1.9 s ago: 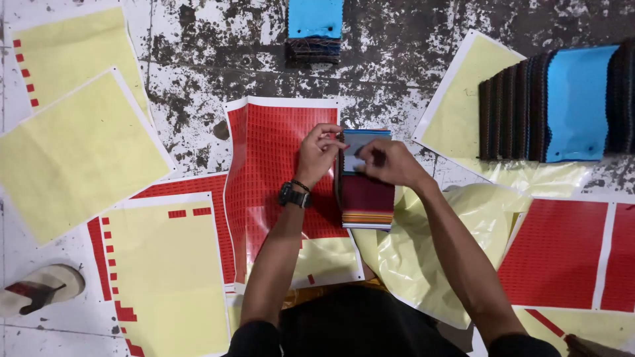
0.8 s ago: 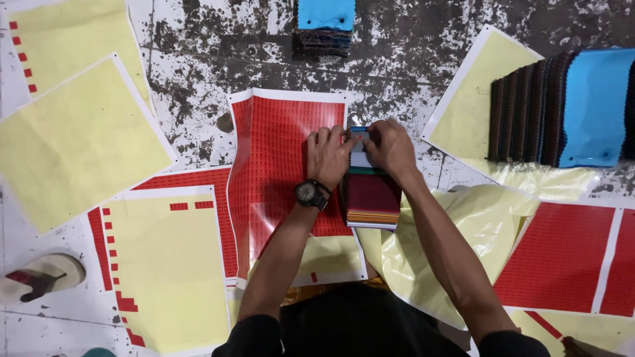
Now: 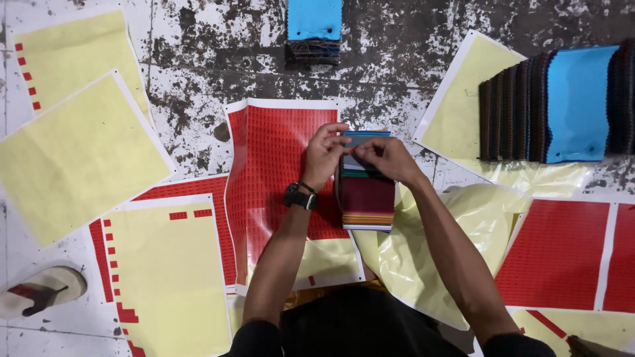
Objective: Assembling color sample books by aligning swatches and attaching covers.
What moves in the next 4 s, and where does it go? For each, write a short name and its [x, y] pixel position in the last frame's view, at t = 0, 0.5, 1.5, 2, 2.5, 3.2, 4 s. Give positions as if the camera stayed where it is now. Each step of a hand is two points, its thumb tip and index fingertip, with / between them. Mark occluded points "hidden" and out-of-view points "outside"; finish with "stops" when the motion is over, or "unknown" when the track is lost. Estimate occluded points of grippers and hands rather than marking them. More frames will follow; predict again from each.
left hand: [337, 152]/[344, 129] [334, 149]/[344, 134] [328, 149]/[338, 138] [352, 135]/[355, 126] [358, 136]/[358, 130] [329, 144]/[335, 143] [338, 153]/[340, 155]
right hand: [360, 154]/[357, 151] [357, 150]/[356, 149] [359, 140]/[365, 142] [349, 160]/[346, 152] [346, 161]/[345, 163] [355, 148]/[352, 147] [361, 149]/[358, 135]

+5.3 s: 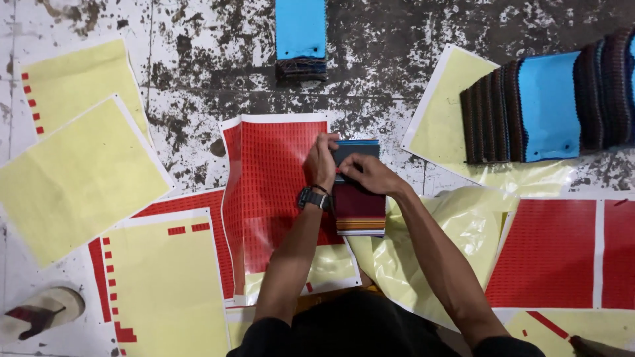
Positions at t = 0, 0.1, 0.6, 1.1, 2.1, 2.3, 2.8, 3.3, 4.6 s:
small red sticker: hidden [341, 162] [340, 149] stops
left hand: [320, 133]/[339, 137] [318, 139]/[322, 135] [325, 157]/[332, 152] [326, 158]/[333, 146] [324, 155]/[330, 148] [324, 157]/[330, 149] [326, 156]/[331, 149] [328, 164]/[338, 167] [346, 177]/[347, 161]
right hand: [343, 169]/[339, 172] [347, 161]/[345, 162] [347, 154]/[348, 154] [363, 150]/[360, 141] [362, 149]/[361, 141] [359, 152]/[360, 149] [361, 162]/[364, 156] [363, 150]/[364, 152] [364, 181]/[365, 168]

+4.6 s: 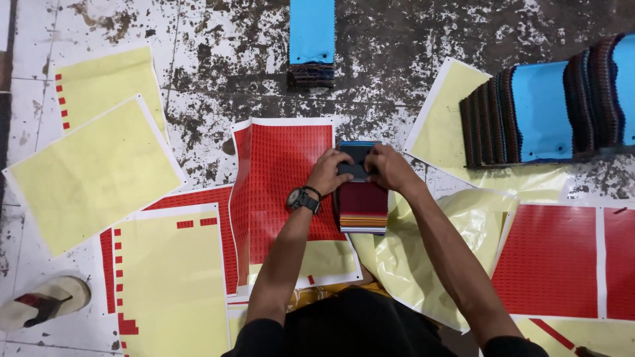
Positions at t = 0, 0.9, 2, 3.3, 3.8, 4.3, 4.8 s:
left hand: [351, 176]/[353, 161] [262, 227]/[259, 218] [260, 267]/[263, 265] [254, 277]/[261, 266] [235, 296]/[228, 300] [252, 282]/[240, 274] [259, 276]/[245, 270]
right hand: [368, 181]/[369, 169] [325, 232]/[316, 222] [266, 272]/[259, 259] [270, 268]/[265, 262] [271, 252]/[270, 245] [263, 270]/[260, 252] [264, 265]/[269, 261]

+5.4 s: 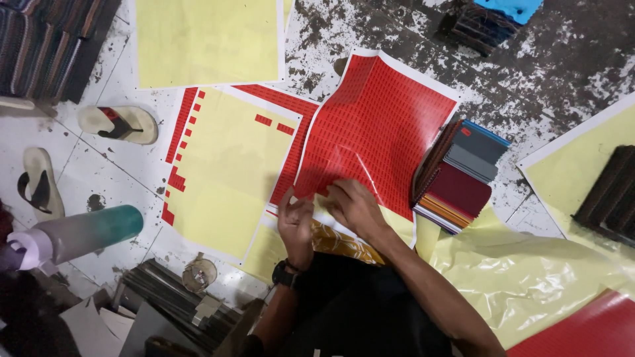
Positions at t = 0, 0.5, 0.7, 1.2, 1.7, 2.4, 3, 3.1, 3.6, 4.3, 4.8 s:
left hand: [311, 207]/[290, 190] [315, 208]/[295, 191] [316, 205]/[295, 190] [306, 211]/[281, 192] [307, 213]/[286, 194] [307, 215]/[286, 196] [311, 211]/[288, 192] [314, 211]/[287, 191] [302, 211]/[272, 191] stops
right hand: [326, 204]/[328, 188] [323, 198]/[328, 196] [326, 194]/[330, 191] [319, 205]/[322, 188] [322, 197]/[326, 196] [325, 200]/[327, 201] [326, 190]/[327, 184] [321, 200]/[322, 195] [318, 198]/[320, 191] [319, 191]/[320, 190] [316, 197]/[320, 195]

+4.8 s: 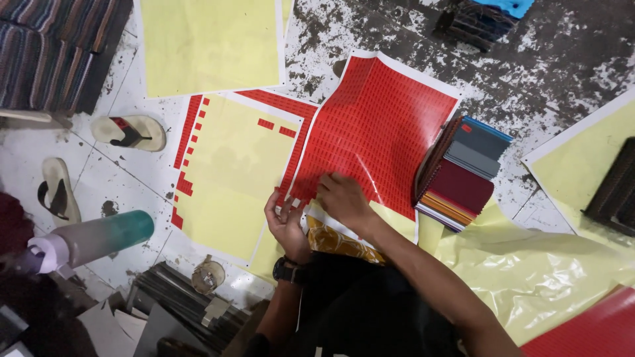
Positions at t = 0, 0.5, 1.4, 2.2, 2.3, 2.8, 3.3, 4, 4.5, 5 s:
small red sticker: hidden hidden [458, 172] hidden hidden hidden [469, 128] hidden hidden hidden
left hand: [302, 209]/[277, 190] [300, 214]/[276, 190] [438, 176]/[452, 190] [439, 160]/[434, 137] [431, 158]/[432, 138] [425, 160]/[427, 148] [445, 130]/[456, 118] [443, 138]/[463, 132] [442, 131]/[460, 111] [451, 135]/[478, 112]
right hand: [318, 196]/[322, 194] [318, 193]/[320, 190] [464, 199]/[465, 190] [483, 140]/[496, 119] [480, 139]/[487, 113] [476, 146]/[483, 127] [472, 134]/[472, 134] [464, 141]/[470, 135] [475, 145]/[479, 143] [472, 137]/[471, 134]

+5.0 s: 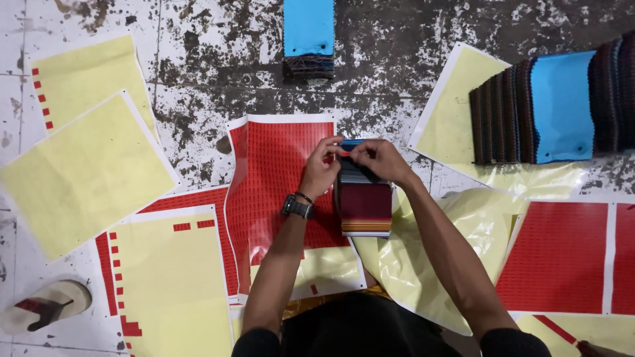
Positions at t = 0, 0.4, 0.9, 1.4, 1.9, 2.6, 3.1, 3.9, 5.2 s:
left hand: [335, 165]/[342, 138] [328, 163]/[335, 149] [336, 160]/[346, 154] [321, 161]/[325, 142] [333, 160]/[341, 139] [330, 162]/[338, 152] [337, 159]/[348, 154] [335, 153]/[339, 136] [339, 159]/[349, 153]
right hand: [352, 158]/[350, 155] [350, 152]/[350, 153] [357, 156]/[358, 144] [363, 160]/[364, 157] [353, 160]/[352, 157] [357, 152]/[356, 153] [359, 154]/[358, 142] [355, 164]/[352, 157] [356, 155]/[355, 153]

